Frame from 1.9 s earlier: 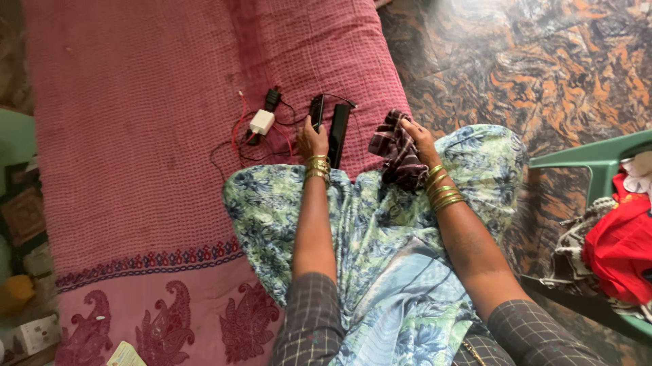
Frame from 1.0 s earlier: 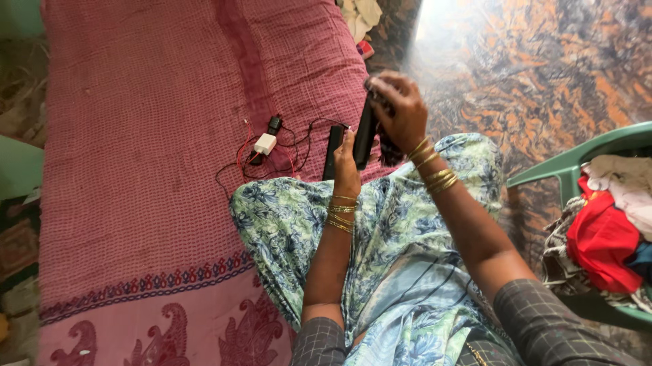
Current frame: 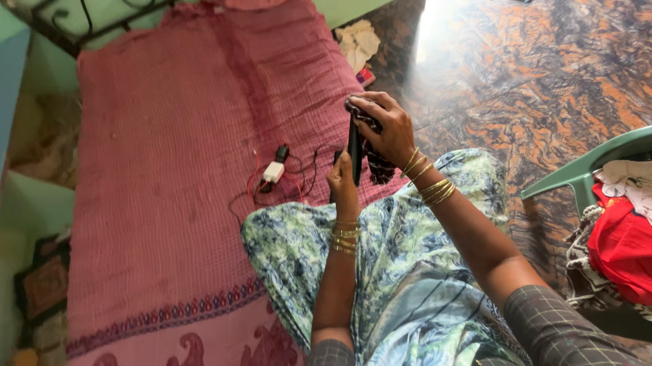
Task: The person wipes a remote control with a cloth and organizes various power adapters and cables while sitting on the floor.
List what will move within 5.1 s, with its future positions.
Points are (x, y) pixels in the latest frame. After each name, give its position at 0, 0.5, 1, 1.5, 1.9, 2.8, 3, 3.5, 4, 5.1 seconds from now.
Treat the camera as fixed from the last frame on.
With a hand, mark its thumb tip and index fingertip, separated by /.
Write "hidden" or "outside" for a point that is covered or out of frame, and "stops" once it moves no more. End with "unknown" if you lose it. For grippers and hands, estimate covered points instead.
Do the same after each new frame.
rounded black remote with buttons: (354, 144) (315, 144) (320, 144) (303, 144) (313, 141) (320, 150) (331, 162) (300, 151) (323, 152) (314, 168)
long flat black remote: (337, 161) (337, 161) (337, 161) (337, 161) (337, 161) (337, 161) (337, 161) (337, 161) (337, 161) (352, 173)
dark maroon checked cloth: (376, 150) (363, 207) (356, 149) (354, 197) (366, 143) (359, 170) (368, 157) (361, 211) (391, 179) (395, 183)
left hand: (346, 156)/(355, 146) (315, 156)/(330, 146) (340, 157)/(337, 144) (320, 156)/(340, 145) (356, 157)/(348, 141) (334, 157)/(345, 150) (350, 162)/(355, 150) (303, 161)/(311, 148) (325, 172)/(322, 160) (367, 180)/(358, 175)
right hand: (356, 123)/(351, 100) (346, 187)/(336, 169) (340, 117)/(338, 98) (341, 181)/(331, 166) (350, 110)/(349, 99) (343, 145)/(335, 131) (350, 127)/(346, 111) (342, 196)/(334, 186) (400, 153)/(395, 151) (398, 164)/(394, 164)

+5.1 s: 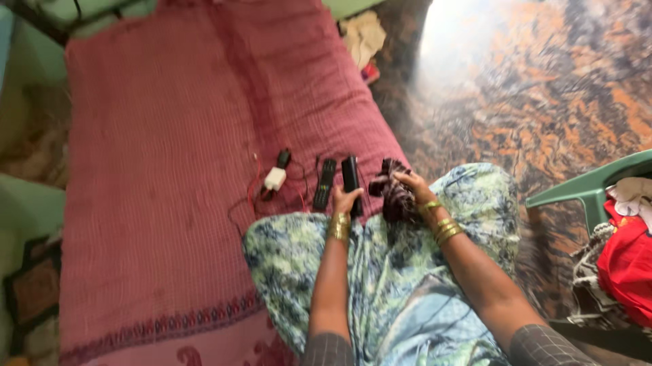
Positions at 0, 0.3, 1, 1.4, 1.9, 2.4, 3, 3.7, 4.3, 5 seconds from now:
long flat black remote: (351, 183) (359, 165) (357, 163) (332, 167) (352, 168) (348, 171) (353, 169) (335, 173) stops
dark maroon checked cloth: (395, 191) (384, 160) (377, 180) (372, 200) (382, 178) (381, 204) (379, 155) (371, 192) (376, 203) (369, 184)
left hand: (365, 187)/(356, 181) (357, 166)/(359, 156) (345, 165)/(356, 151) (328, 164)/(340, 148) (349, 166)/(358, 152) (343, 168)/(354, 156) (358, 172)/(357, 152) (339, 166)/(339, 155) (330, 167)/(340, 157) (331, 163)/(344, 156)
right hand: (398, 172)/(394, 171) (382, 145)/(382, 127) (351, 161)/(346, 144) (348, 179)/(340, 169) (353, 152)/(353, 142) (358, 177)/(352, 166) (360, 133)/(357, 120) (356, 171)/(350, 151) (355, 187)/(344, 171) (338, 160)/(333, 151)

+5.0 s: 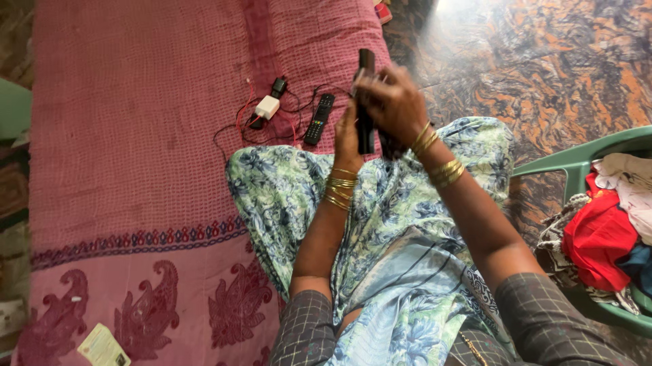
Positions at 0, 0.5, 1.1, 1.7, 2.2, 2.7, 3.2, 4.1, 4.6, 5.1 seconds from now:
rounded black remote with buttons: (319, 119) (319, 119) (319, 119) (335, 117) (341, 93) (371, 91) (346, 91) (341, 98) (361, 94) (382, 95)
dark maroon checked cloth: (387, 132) (395, 126) (404, 147) (410, 143) (414, 149) (399, 106) (380, 157) (376, 170) (390, 147) (405, 104)
left hand: (349, 104)/(364, 98) (370, 115)/(370, 104) (343, 114)/(342, 117) (330, 130)/(322, 122) (335, 106)/(336, 101) (355, 110)/(368, 98) (329, 102)/(353, 88) (326, 102)/(343, 90) (341, 104)/(357, 96) (372, 109)/(376, 97)
right hand: (359, 100)/(357, 88) (385, 94)/(385, 80) (401, 123)/(395, 126) (413, 114)/(400, 118) (418, 123)/(409, 127) (386, 73)/(390, 46) (357, 141)/(348, 126) (358, 145)/(349, 129) (366, 121)/(359, 102) (401, 61)/(404, 38)

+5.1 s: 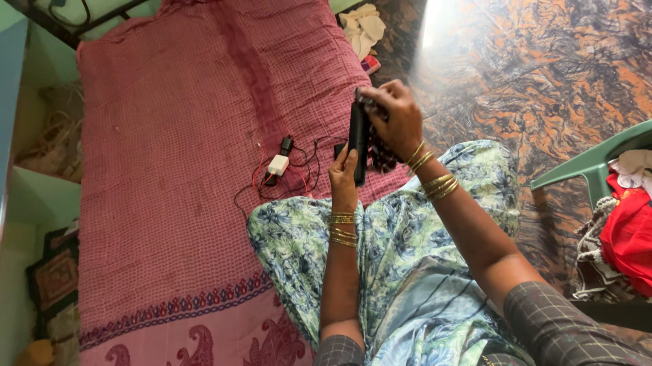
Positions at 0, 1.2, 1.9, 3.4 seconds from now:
rounded black remote with buttons: (359, 137) (338, 137) (327, 144) (351, 134)
dark maroon checked cloth: (380, 140) (373, 173) (370, 197) (369, 131)
left hand: (354, 150)/(357, 139) (326, 150)/(340, 141) (316, 150)/(330, 135) (341, 145)/(347, 133)
right hand: (368, 106)/(364, 88) (344, 147)/(339, 138) (354, 173)/(346, 156) (353, 103)/(349, 83)

